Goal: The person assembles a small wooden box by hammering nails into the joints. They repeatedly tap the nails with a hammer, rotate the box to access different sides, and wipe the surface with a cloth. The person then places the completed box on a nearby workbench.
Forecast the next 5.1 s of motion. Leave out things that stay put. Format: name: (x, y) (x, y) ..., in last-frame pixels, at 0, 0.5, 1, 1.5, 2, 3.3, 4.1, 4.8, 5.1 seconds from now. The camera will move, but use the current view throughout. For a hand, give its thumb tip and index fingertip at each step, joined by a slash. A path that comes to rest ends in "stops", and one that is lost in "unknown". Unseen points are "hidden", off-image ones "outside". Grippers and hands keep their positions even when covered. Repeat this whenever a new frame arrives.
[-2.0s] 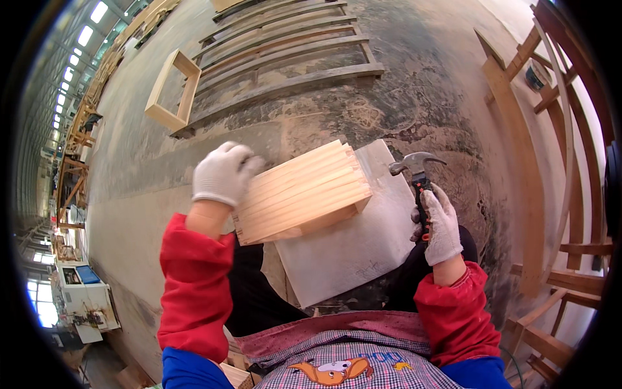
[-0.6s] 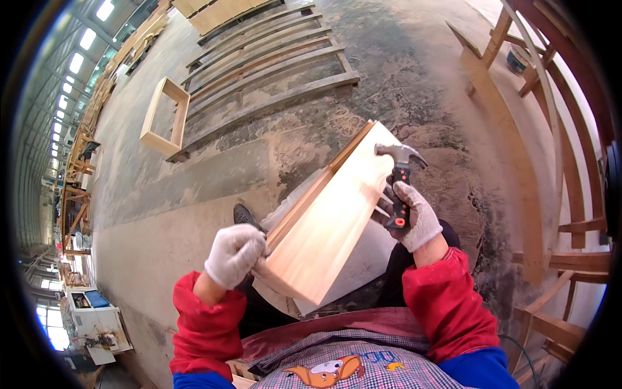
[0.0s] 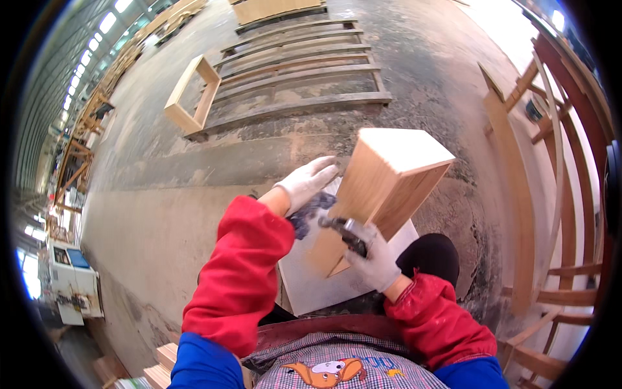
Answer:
dovetailed wooden box frame: (381, 194) (362, 216) (345, 232) (345, 225) (353, 221) (357, 219) (334, 231) (350, 220) (347, 221)
claw hammer: (350, 233) (327, 291) (330, 290) (336, 291) (313, 270) (295, 239) (373, 238) (427, 221) (423, 200)
dark blue patterned cloth: (309, 214) (309, 214) (309, 214) (309, 214) (309, 214) (309, 214) (299, 222) (291, 228) (291, 228)
left hand: (334, 168)/(332, 164) (305, 200)/(311, 212) (297, 250)/(280, 210) (296, 234)/(285, 211) (298, 217)/(293, 214) (281, 207)/(292, 213) (261, 212)/(261, 210) (366, 236)/(362, 207) (367, 236)/(362, 208)
right hand: (350, 253)/(347, 228) (338, 296)/(330, 284) (338, 298)/(334, 284) (346, 305)/(338, 283) (329, 288)/(314, 257) (306, 254)/(299, 223) (375, 259)/(381, 230) (429, 240)/(435, 217) (422, 215)/(428, 197)

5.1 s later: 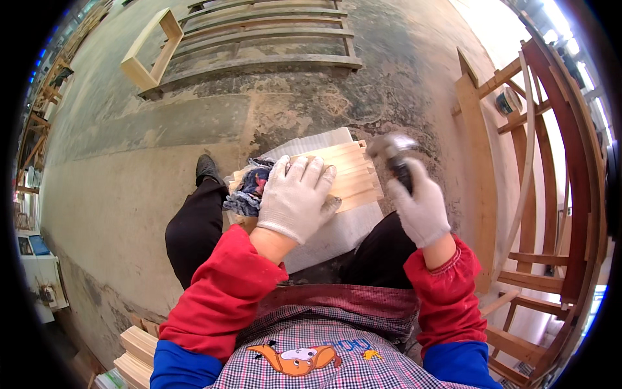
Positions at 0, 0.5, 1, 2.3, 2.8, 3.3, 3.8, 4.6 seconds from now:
dovetailed wooden box frame: (313, 183) (313, 185) (316, 182) (288, 215) (310, 188) (294, 146) (288, 137) (291, 138)
claw hammer: (398, 165) (406, 178) (344, 242) (245, 256) (357, 244) (298, 213) (283, 212) (282, 212)
dark blue patterned cloth: (249, 190) (250, 189) (248, 192) (220, 175) stops
left hand: (334, 200)/(330, 169) (334, 199)/(329, 171) (329, 198)/(328, 173) (229, 266)/(234, 235) (254, 184)/(234, 159) (249, 116)/(248, 124) (246, 105)/(246, 110) (243, 106)/(243, 111)
right hand: (397, 181)/(404, 162) (400, 197)/(404, 182) (345, 215)/(333, 222) (255, 290)/(240, 239) (359, 261)/(354, 237) (297, 224)/(303, 212) (285, 223)/(289, 208) (284, 223)/(288, 210)

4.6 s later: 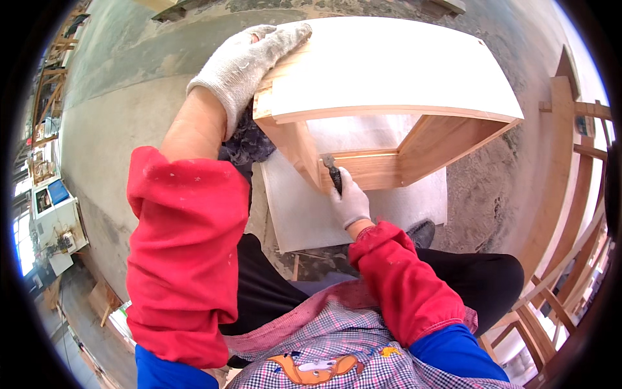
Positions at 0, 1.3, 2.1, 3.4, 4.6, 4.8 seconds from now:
dovetailed wooden box frame: (381, 99) (410, 174) (410, 174) (390, 179) hidden hidden
claw hammer: (333, 173) (370, 372) hidden hidden hidden hidden
left hand: (302, 31)/(299, 37) (248, 328)/(253, 304) (257, 306)/(254, 310) (418, 199)/(393, 136) unknown
right hand: (334, 189)/(341, 171) (342, 388)/(368, 357) (321, 334)/(304, 311) (500, 279)/(517, 264) (539, 322)/(528, 312) unknown

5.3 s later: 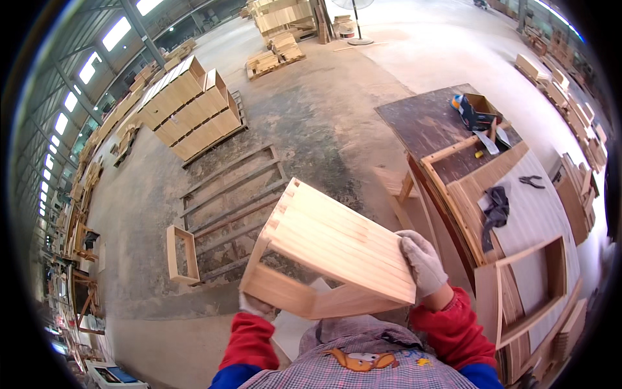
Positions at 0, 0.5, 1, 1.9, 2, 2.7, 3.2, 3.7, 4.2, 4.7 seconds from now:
dovetailed wooden box frame: (328, 255) (359, 194) (373, 131) (428, 64) (430, 65) (407, 66) (403, 72) (418, 59) (436, 83) (425, 51)
white plastic glue bottle: (458, 100) (458, 100) (458, 100) hidden hidden (458, 110) (457, 98) (480, 92) (511, 86) (434, 20)
left hand: (251, 276)/(263, 272) (301, 198)/(313, 198) (317, 148)/(327, 150) (379, 22)/(385, 21) (388, 19)/(394, 16) (375, 22)/(373, 21) (370, 22)/(367, 22) (380, 15)/(385, 16) (384, 21)/(398, 26) (384, 19)/(399, 25)
right hand: (403, 238)/(391, 239) (420, 154)/(410, 156) (439, 68)/(430, 70) (472, 42)/(466, 43) (478, 47)/(468, 47) (463, 107)/(466, 108) (461, 94)/(464, 97) (447, 135)/(450, 136) (512, 99)/(515, 102) (437, 30)/(452, 29)

